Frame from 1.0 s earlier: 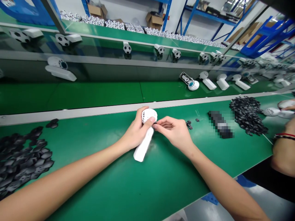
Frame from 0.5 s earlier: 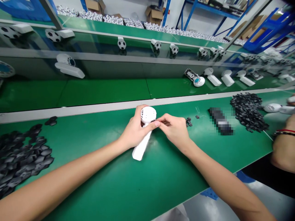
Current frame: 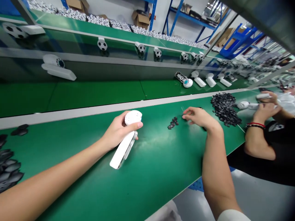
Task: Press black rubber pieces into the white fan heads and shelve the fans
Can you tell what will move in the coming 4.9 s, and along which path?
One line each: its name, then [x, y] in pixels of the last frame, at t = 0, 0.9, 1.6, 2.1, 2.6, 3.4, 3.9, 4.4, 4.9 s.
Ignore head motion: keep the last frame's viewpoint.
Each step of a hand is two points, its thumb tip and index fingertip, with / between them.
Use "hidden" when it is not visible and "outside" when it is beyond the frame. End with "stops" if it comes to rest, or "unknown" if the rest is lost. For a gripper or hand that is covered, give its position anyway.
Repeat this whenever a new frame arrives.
white handheld fan: [127, 138] [128, 131] [140, 123] [137, 120] [137, 118] [133, 119] [135, 121] [130, 120] [130, 119]
black rubber piece: hidden [182, 108] [148, 126] hidden hidden hidden hidden hidden hidden
black rubber piece: hidden hidden hidden hidden [175, 117] [143, 130] [144, 133] hidden hidden
left hand: [143, 125]/[138, 119] [131, 109]/[134, 108] [151, 137]/[140, 109] [149, 127]/[143, 114] [147, 131]/[144, 105] [146, 141]/[138, 115] [147, 138]/[139, 117] [139, 131]/[134, 117] [138, 130]/[133, 116]
right hand: [182, 117]/[183, 115] [182, 107]/[181, 109] [144, 131]/[151, 130] [169, 115]/[166, 119] [177, 117]/[174, 117] [141, 135]/[146, 134] [141, 135]/[144, 122] [174, 120]/[174, 120] [177, 121]/[176, 119]

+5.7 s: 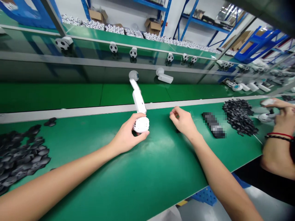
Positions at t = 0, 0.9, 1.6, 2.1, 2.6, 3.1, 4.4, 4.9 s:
white handheld fan: [140, 114] [146, 112] [151, 116] [147, 114] [143, 111] [144, 111] [145, 115] [139, 109]
black rubber piece: [176, 114] [159, 130] [158, 130] [156, 126] [154, 132] [151, 132] hidden hidden
left hand: [148, 132]/[145, 118] [151, 139]/[157, 123] [147, 141]/[159, 129] [147, 140]/[155, 126] [147, 137]/[152, 122] [148, 136]/[152, 122] [148, 128]/[148, 123] [148, 130]/[143, 113]
right hand: [170, 114]/[171, 117] [158, 135]/[160, 136] [157, 133]/[159, 137] [158, 128]/[156, 128] [154, 133]/[154, 133] [151, 135]/[150, 135] [180, 123]/[179, 126] [179, 124]/[178, 122]

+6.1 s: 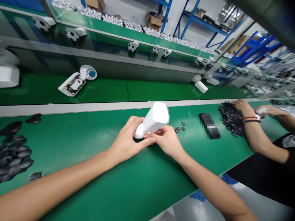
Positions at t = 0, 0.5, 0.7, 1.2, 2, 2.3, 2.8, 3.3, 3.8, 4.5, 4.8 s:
white handheld fan: [152, 121] [165, 127] [148, 97] [174, 78] stops
white handheld fan: [77, 80] [77, 80] [77, 80] [109, 80] [154, 119] [143, 118] [138, 121] [138, 123] [141, 133] [143, 136] [144, 138]
black rubber piece: hidden hidden hidden hidden hidden hidden hidden [174, 123] [156, 126] stops
left hand: [153, 139]/[149, 123] [153, 137]/[151, 124] [144, 116]/[144, 106] [116, 86]/[109, 76] [154, 132]/[147, 120] [150, 123]/[143, 112] [145, 119]/[140, 114] [139, 110]/[143, 115] [152, 118]/[149, 115] [159, 127]/[150, 117] [160, 130]/[152, 117]

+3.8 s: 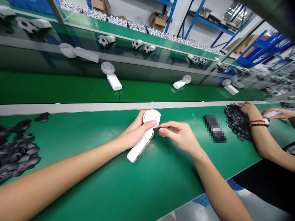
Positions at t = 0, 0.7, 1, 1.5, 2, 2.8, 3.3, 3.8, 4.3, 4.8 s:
white handheld fan: [145, 134] [147, 137] [148, 139] [148, 139] [150, 139] [165, 127] [166, 127] [169, 130] [170, 128] [161, 126]
black rubber piece: hidden hidden hidden [178, 133] [178, 130] [164, 132] [166, 132] [166, 133] [165, 135] hidden
black rubber piece: hidden hidden hidden hidden hidden hidden hidden hidden [184, 131] [178, 125]
left hand: [156, 119]/[153, 116] [162, 129]/[153, 118] [164, 132]/[155, 118] [162, 136]/[156, 119] [160, 134]/[155, 117] [169, 142]/[160, 114] [172, 145]/[161, 114] [174, 145]/[166, 118] [167, 137]/[161, 117] [160, 140]/[158, 114]
right hand: [160, 130]/[159, 128] [159, 128]/[161, 131] [159, 131]/[158, 114] [170, 124]/[165, 117] [178, 131]/[177, 131] [165, 134]/[164, 135] [161, 137]/[169, 136] [161, 139]/[164, 122] [185, 128]/[184, 127] [180, 127]/[177, 128]

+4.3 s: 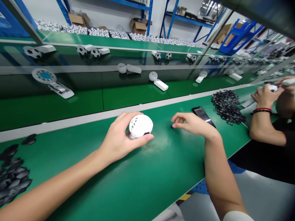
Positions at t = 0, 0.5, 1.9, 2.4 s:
white handheld fan: [140, 127] [140, 126] [138, 123] [134, 121]
black rubber piece: [172, 126] [164, 122] [145, 134] hidden
left hand: [150, 136]/[142, 118] [148, 139]/[142, 116] [149, 138]/[143, 121] [142, 130]/[139, 117]
right hand: [172, 123]/[172, 122] [166, 124]/[164, 125] [147, 136]/[152, 133] [178, 128]/[178, 125]

